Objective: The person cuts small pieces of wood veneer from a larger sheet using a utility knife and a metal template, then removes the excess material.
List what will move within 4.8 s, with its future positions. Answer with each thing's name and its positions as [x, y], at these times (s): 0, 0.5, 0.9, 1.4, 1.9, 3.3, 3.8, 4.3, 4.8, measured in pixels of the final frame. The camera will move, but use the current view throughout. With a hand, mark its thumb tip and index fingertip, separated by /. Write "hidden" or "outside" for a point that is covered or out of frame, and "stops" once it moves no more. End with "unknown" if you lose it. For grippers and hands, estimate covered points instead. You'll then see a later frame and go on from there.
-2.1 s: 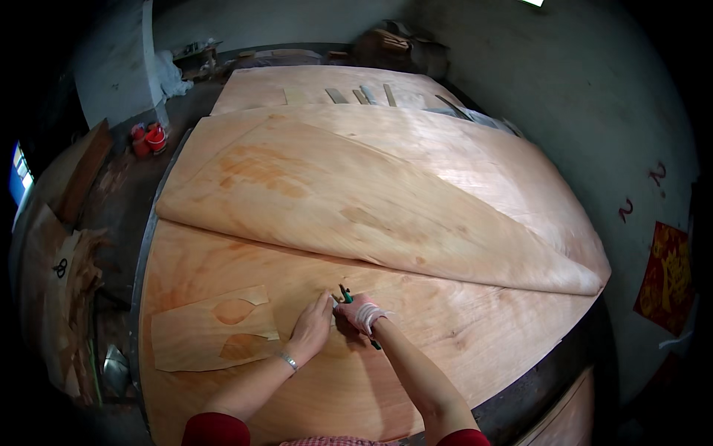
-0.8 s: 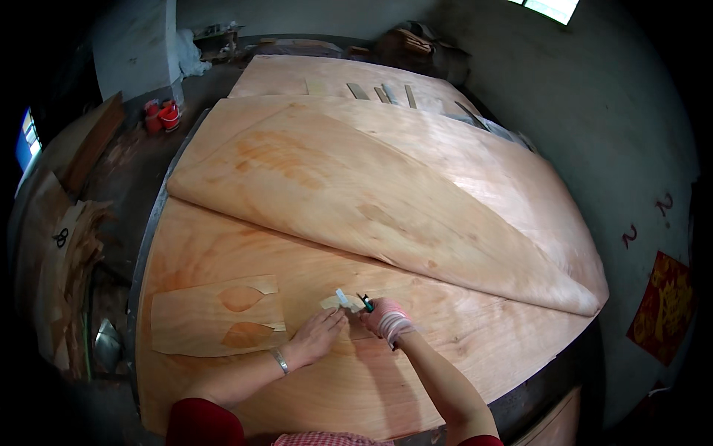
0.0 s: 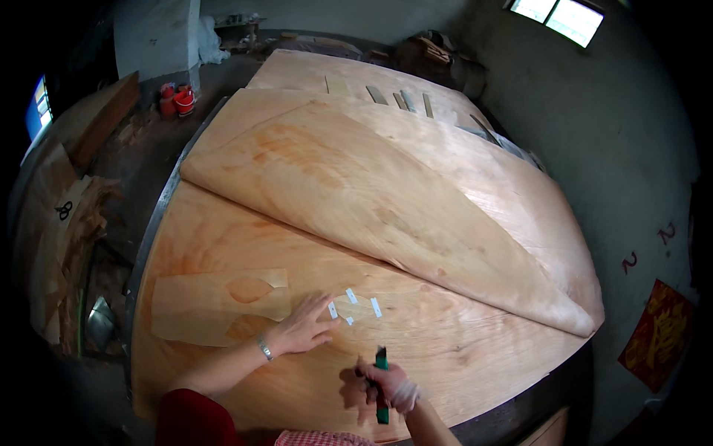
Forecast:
green utility knife: [382, 382] [400, 437] outside outside [381, 362] [384, 331] [372, 320] [362, 319] [348, 314]
large wood veneer sheet: [351, 334] [351, 334] [362, 333] [367, 335] [351, 329] [376, 302] [391, 271] [399, 264] [399, 263]
rectangular metal plate: hidden hidden hidden hidden [354, 365] [344, 347] [344, 333] stops
left hand: [331, 338]/[337, 318] [300, 431]/[308, 417] [301, 434]/[292, 431] [305, 421]/[299, 422] [336, 424]/[335, 433] [395, 287]/[380, 303] [437, 228]/[429, 236] [443, 221]/[437, 228] [451, 209]/[442, 217]
right hand: [363, 367]/[359, 375] [381, 432]/[376, 437] outside outside [386, 372]/[388, 356] [384, 340]/[387, 327] [374, 325]/[371, 300] [368, 326]/[368, 314] [355, 320]/[351, 308]

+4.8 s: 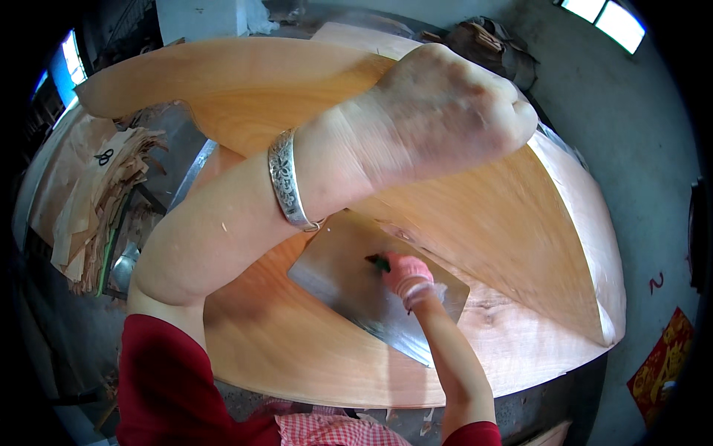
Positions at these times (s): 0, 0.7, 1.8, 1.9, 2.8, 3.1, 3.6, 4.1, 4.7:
green utility knife: [382, 263] [395, 261] [445, 363] [460, 364] hidden hidden [525, 373] [444, 326] [477, 337]
veneer offcut with leaf-shaped holes: [260, 247] [260, 247] [260, 247] [260, 247] [260, 247] [295, 160] [428, 315] [417, 323] [442, 331]
large wood veneer sheet: [440, 206] [445, 206] [471, 237] [480, 258] [429, 297] stops
rectangular metal plate: [377, 281] [376, 281] [382, 286] [392, 290] hidden hidden hidden hidden hidden
curled veneer scrap: hidden [399, 238] [421, 362] [439, 361] hidden hidden hidden hidden hidden
left hand: [491, 113]/[485, 119] [496, 105]/[491, 110] [447, 165]/[459, 169] [419, 199]/[431, 207] [314, 230]/[323, 212] [338, 200]/[339, 191] [422, 336]/[431, 313] [360, 278]/[362, 262] [389, 296]/[391, 279]
right hand: [388, 269]/[385, 258] [411, 241]/[410, 245] [437, 344]/[435, 346] [455, 344]/[453, 347] [520, 423]/[522, 425] [494, 423]/[491, 422] [514, 366]/[515, 362] [437, 334]/[444, 323] [465, 349]/[463, 347]

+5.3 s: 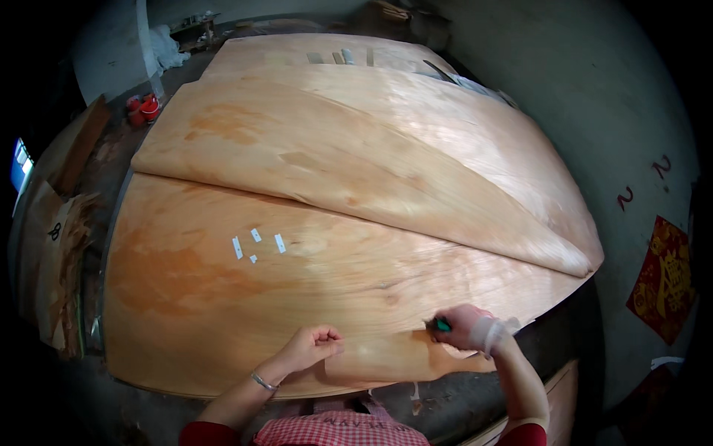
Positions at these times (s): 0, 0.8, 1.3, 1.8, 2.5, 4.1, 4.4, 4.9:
green utility knife: [442, 326] [394, 289] [387, 301] [440, 270] [416, 296] [350, 344] [351, 347] [349, 365]
veneer offcut with leaf-shaped holes: [403, 357] [391, 307] [394, 298] [398, 304] [398, 304] [398, 304] [398, 304] [389, 313]
left hand: [341, 343]/[342, 344] [361, 298]/[359, 285] [363, 295]/[360, 275] [380, 313]/[382, 294] [384, 313]/[385, 295] [386, 302]/[390, 287] [384, 290]/[391, 277] [381, 321]/[386, 300]
right hand: [434, 335]/[437, 331] [394, 296]/[403, 294] [388, 308]/[398, 305] [432, 281]/[430, 276] [414, 302]/[422, 302] [339, 354]/[345, 342] [337, 355]/[344, 345] [335, 375]/[343, 360]

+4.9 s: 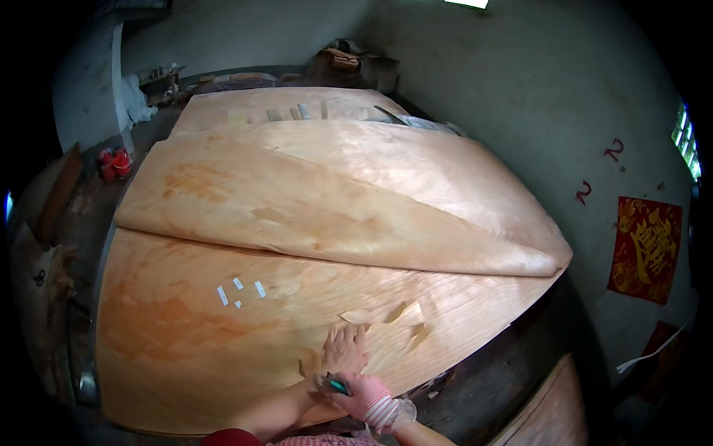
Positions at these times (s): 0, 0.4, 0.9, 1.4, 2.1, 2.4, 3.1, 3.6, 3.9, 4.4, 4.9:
green utility knife: [338, 386] [404, 387] [652, 280] [578, 352] [434, 388] [395, 398] [408, 362] [405, 358] [417, 358] [423, 341] [382, 309]
veneer offcut with leaf-shaped holes: [368, 340] [305, 327] [195, 309] [205, 315] stops
long white perforated tape strip: [652, 352] [652, 352] [652, 352] [658, 237] [565, 313] stops
leaf-shaped veneer patch: hidden hidden [351, 316] [351, 316] [351, 316] [351, 316] [358, 324] [378, 358] [383, 354] [390, 339] [357, 323]
leaf-shaped veneer cutout with dark knot: hidden hidden hidden hidden hidden hidden hidden [356, 319] [354, 321] [365, 368] [357, 391]
short white tape piece: hidden hidden hidden hidden hidden hidden [387, 352] [395, 339] [408, 344] [415, 330] [372, 302]
left hand: [361, 347]/[362, 328] [269, 344]/[270, 343] [236, 341]/[229, 329] [362, 405]/[375, 360] [426, 334]/[433, 308] [383, 386]/[384, 383] [356, 326]/[356, 318] [372, 353]/[370, 348] [356, 332]/[353, 313] [361, 369]/[351, 368] [356, 359]/[358, 343]
right hand: [326, 395]/[331, 383] [386, 385]/[385, 372] unknown

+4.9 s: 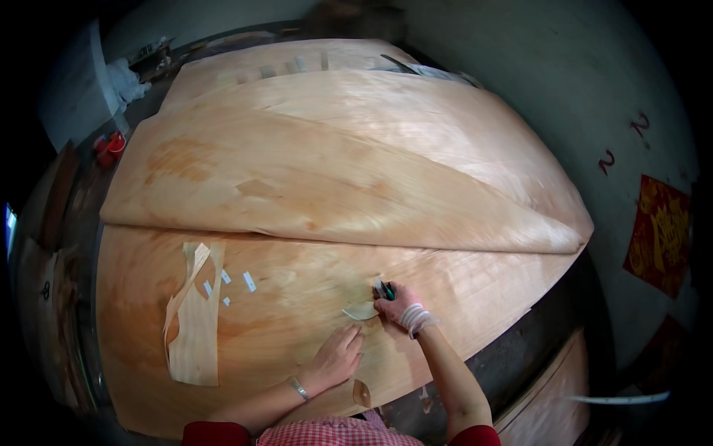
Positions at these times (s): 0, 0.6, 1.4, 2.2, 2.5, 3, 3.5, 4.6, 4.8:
green utility knife: [390, 293] [397, 293] [395, 323] [394, 322] [395, 323] [409, 331] [435, 372] [420, 371] [424, 360]
leaf-shaped veneer patch: [361, 311] [369, 311] [371, 315] [372, 317] [373, 317] [393, 326] [366, 315] [362, 310] [360, 311]
short white tape piece: [378, 285] [384, 283] [387, 295] [385, 294] [387, 296] [421, 301] [444, 346] [413, 350] [411, 343]
left hand: [359, 356]/[362, 338] [361, 346]/[359, 323] [357, 343]/[357, 322] [349, 309]/[344, 309] [347, 308]/[342, 307] [347, 308]/[347, 299] [382, 359]/[386, 329] [371, 342]/[366, 314] [374, 341]/[368, 315]
right hand: [374, 304]/[379, 292] [381, 299]/[384, 292] [386, 301]/[381, 307] [384, 302]/[380, 309] [386, 304]/[382, 307] [423, 307]/[417, 305] [443, 355]/[436, 353] [415, 355]/[409, 359] [414, 348]/[408, 351]

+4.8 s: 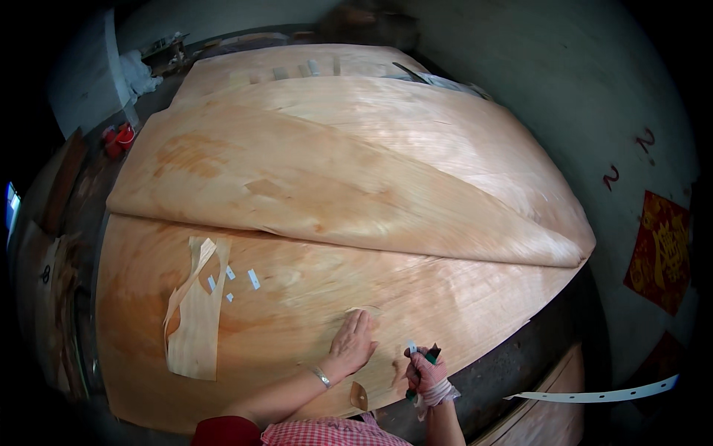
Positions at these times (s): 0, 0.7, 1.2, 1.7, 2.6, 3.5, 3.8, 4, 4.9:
green utility knife: [423, 366] [407, 328] [405, 329] [406, 329] [426, 316] [375, 321] [382, 338] [379, 328] [399, 323]
short white tape piece: [412, 348] [381, 307] stops
short white tape piece: hidden hidden hidden hidden [417, 313] [357, 312] [355, 318] [355, 314] [353, 313]
left hand: [376, 345]/[371, 318] [375, 343]/[371, 318] [369, 326]/[373, 319] [368, 327]/[375, 316] [372, 328]/[380, 316] [348, 333]/[351, 308] [349, 340]/[354, 314] [350, 343]/[356, 316] [349, 346]/[355, 318]
right hand: [414, 353]/[409, 356] [388, 317]/[390, 325] [386, 321]/[388, 328] [387, 321]/[387, 329] [418, 322]/[423, 325] [353, 314]/[358, 320] [360, 332]/[365, 340] [360, 327]/[365, 333] [381, 322]/[386, 328]

